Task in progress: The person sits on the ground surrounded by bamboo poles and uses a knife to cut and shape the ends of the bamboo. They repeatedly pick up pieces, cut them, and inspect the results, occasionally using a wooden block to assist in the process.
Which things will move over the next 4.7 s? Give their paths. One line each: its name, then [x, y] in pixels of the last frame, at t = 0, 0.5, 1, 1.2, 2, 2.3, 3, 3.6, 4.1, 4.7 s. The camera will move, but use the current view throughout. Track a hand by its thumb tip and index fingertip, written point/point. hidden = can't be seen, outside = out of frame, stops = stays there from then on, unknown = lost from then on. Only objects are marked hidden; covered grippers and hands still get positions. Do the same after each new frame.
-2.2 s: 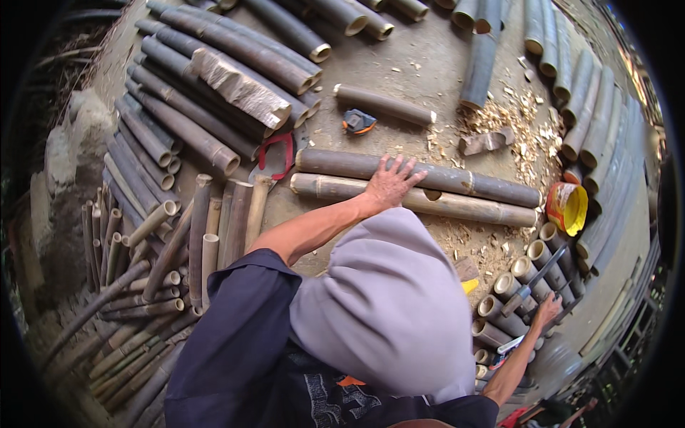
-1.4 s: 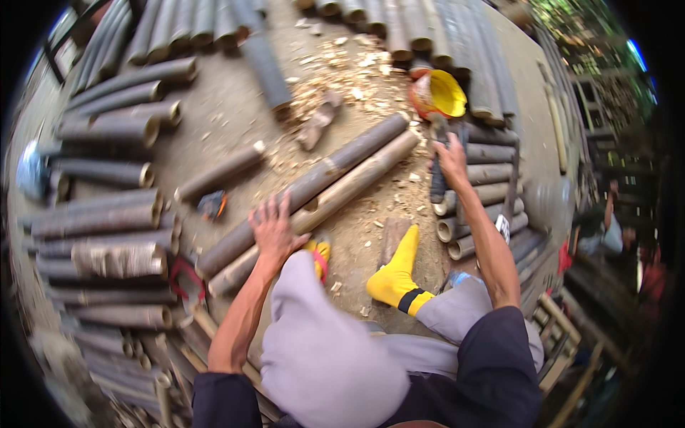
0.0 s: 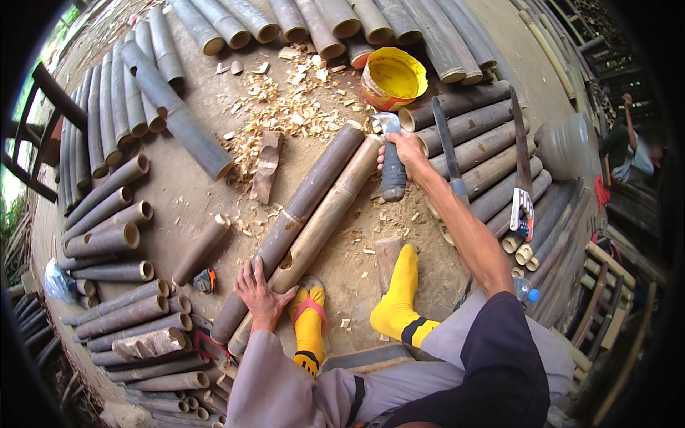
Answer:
short knife with black wrapped handle: [393, 156] [408, 152] [377, 194] [368, 204] [396, 157] [378, 165] [378, 180] [403, 147] [402, 144] [359, 173]
light tan bamboo pole with a hole: [316, 235] [292, 268] [289, 272] [287, 276] [309, 235] [308, 227] [314, 233] [303, 239] [293, 267] hidden
left hand: [294, 289]/[257, 258] [303, 281]/[264, 248] [307, 275]/[269, 243] [305, 278]/[267, 246] [288, 294]/[251, 263] [283, 297]/[245, 266] [287, 301]/[247, 270] [291, 289]/[253, 256] [303, 279]/[265, 246] unknown
right hand: [387, 137]/[385, 137] [396, 133]/[395, 134] [354, 173]/[359, 174] [349, 188]/[355, 189] [406, 137]/[402, 139] [383, 149]/[382, 151] [374, 159]/[374, 159] [397, 116]/[400, 112] [389, 129]/[391, 128] [338, 154]/[342, 152]

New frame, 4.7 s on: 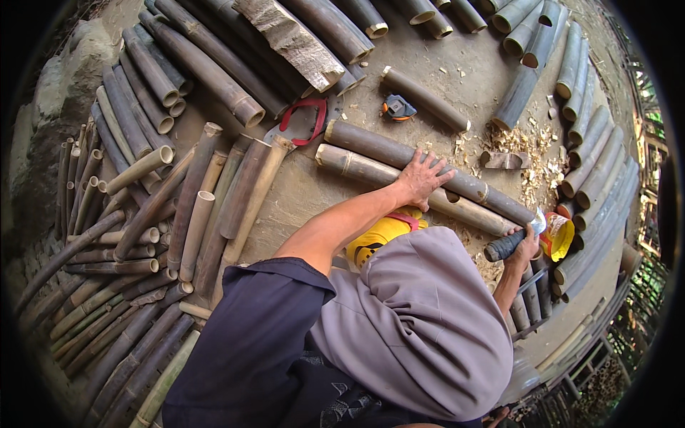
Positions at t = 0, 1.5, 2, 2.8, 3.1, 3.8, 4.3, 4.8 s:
short knife with black wrapped handle: [517, 239] [439, 212] [454, 213] [437, 213] [436, 212] [452, 222] [452, 221] [462, 222]
right hand: [529, 223]/[528, 224] [435, 219]/[444, 204] [453, 203]/[463, 191] [431, 213]/[442, 204] [431, 213]/[439, 211] [449, 224]/[459, 212] [449, 223]/[458, 214] [461, 216]/[470, 206]

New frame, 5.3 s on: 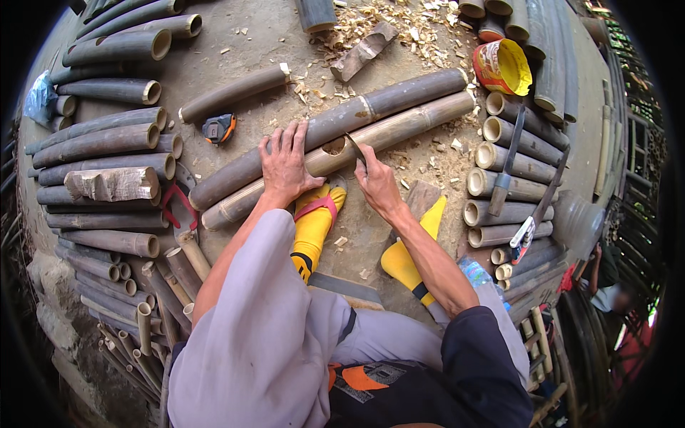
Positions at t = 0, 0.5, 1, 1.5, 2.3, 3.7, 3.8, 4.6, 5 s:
short knife with black wrapped handle: [362, 160] [362, 160] [360, 161] [519, 137] [524, 165] [530, 197] stops
light tan bamboo pole with a hole: [342, 150] [342, 150] [346, 152] [367, 147] [359, 147] [405, 19] [373, 5] [414, 74] [464, 33]
left hand: [318, 180]/[305, 121] [319, 181]/[305, 121] [316, 182]/[302, 123] [312, 178]/[299, 120] [312, 183]/[316, 145] [441, 70]/outside [436, 64]/outside [351, 29]/[361, 32] [297, 16]/[346, 20]
right hand: [359, 164]/[360, 146] [358, 162]/[361, 151] [358, 166]/[365, 160] [524, 136]/[536, 132] [526, 161]/[534, 152] [356, 176]/[361, 121] [353, 176]/[358, 127] [550, 228]/[564, 166] unknown

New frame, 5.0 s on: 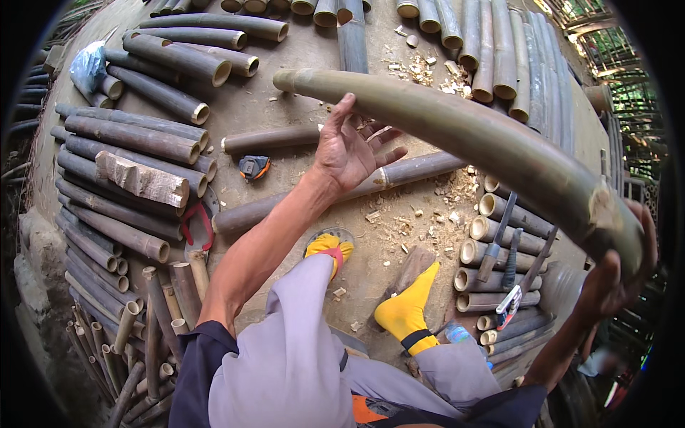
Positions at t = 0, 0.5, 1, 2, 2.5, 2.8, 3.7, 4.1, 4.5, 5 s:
light tan bamboo pole with a hole: [460, 126] [455, 127] [435, 150] [269, 109] [279, 75] [284, 60] [295, 45] stops
dark brown bamboo pole: [348, 186] [348, 186] [348, 186] [348, 186] [348, 186] [348, 186] [402, 149] [408, 160] [401, 176] [391, 179]
small notched wooden support block: [384, 127] [384, 127] [384, 127] [384, 127] [384, 127] [384, 127] [384, 127] [387, 125] [391, 157] [391, 164]
left hand: [347, 94]/[379, 103] [338, 97]/[374, 106] [348, 103]/[379, 107] [308, 136]/[309, 134] [287, 95]/[274, 87] [283, 97]/[264, 73] [403, 181]/[392, 150] [376, 150]/[372, 120] [367, 161]/[384, 141] [363, 168]/[379, 148]
right hand: [618, 238]/[640, 197] [617, 258]/[643, 212] [551, 271]/[584, 233] [323, 184]/[328, 172] [337, 216]/[341, 199] [334, 230]/[334, 215] [329, 230]/[351, 209] [366, 234]/[396, 220] [362, 243]/[388, 231] [366, 253]/[393, 245]

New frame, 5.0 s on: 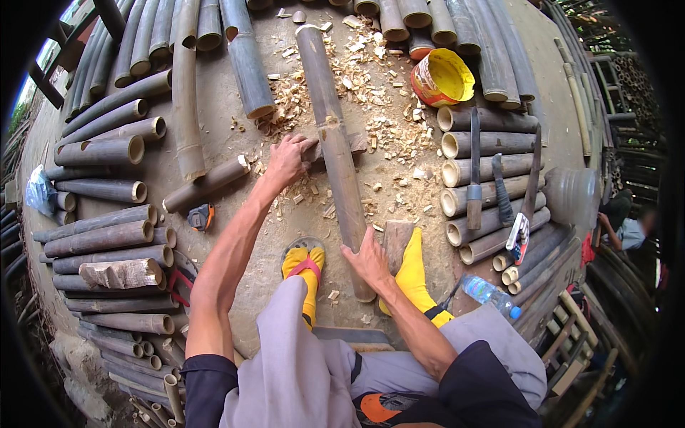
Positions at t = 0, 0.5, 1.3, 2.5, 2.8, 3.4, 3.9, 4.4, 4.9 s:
dark brown bamboo pole: [339, 163] [337, 165] [337, 154] [332, 150] stops
long machete with wooden handle: [474, 169] [474, 169] [474, 169] [487, 117] [478, 115] [435, 141] [410, 126] [312, 99] [297, 122]
left hand: [306, 166]/[312, 139] [347, 186]/[323, 162] [345, 178]/[333, 166] [280, 180]/[272, 165] [276, 193]/[268, 171] [276, 163]/[257, 160] [203, 138]/[194, 138] [354, 148]/[343, 133] [277, 156]/[268, 161]
right hand: [343, 248]/[369, 228] [341, 248]/[367, 231] [449, 117]/[451, 102] [492, 160]/[501, 145] [494, 142]/[500, 126] [432, 203]/[449, 183] [410, 191]/[428, 170] [397, 220]/[417, 191] [401, 261]/[415, 240]

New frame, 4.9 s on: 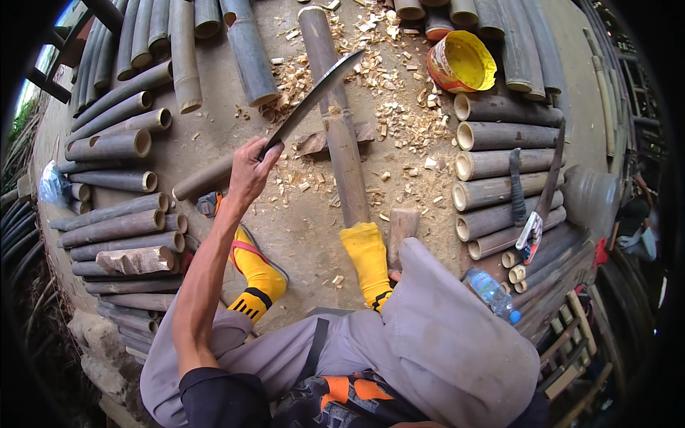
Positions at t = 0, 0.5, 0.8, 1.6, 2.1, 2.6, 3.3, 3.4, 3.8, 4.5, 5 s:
long machete with wooden handle: [302, 109] [293, 152] [294, 155] [288, 155] [288, 154] [288, 154] [281, 159] [284, 159] [283, 166] [288, 195] [286, 188]
thick wooden club: [402, 238] [424, 203] [408, 175] [392, 169] [408, 69] [419, 33] [391, 166] [407, 181] [420, 205] [397, 192] [384, 194]
left hand: [280, 147]/[273, 151] [262, 169]/[252, 168] [262, 168]/[252, 165] [258, 167]/[249, 162] [258, 164]/[244, 167] [264, 164]/[247, 167] [251, 185]/[245, 174] [247, 187]/[241, 177] [244, 185]/[238, 175] [248, 202]/[245, 195] [243, 197]/[245, 187]
right hand: [407, 252]/[424, 229] [411, 237]/[434, 201] [401, 203]/[430, 151] [389, 195]/[406, 139] [386, 138]/[420, 57] [372, 96]/[397, 12] [398, 181]/[394, 135] [417, 182]/[413, 158] [418, 214]/[421, 199] [395, 231]/[416, 190] [417, 204]/[394, 182]

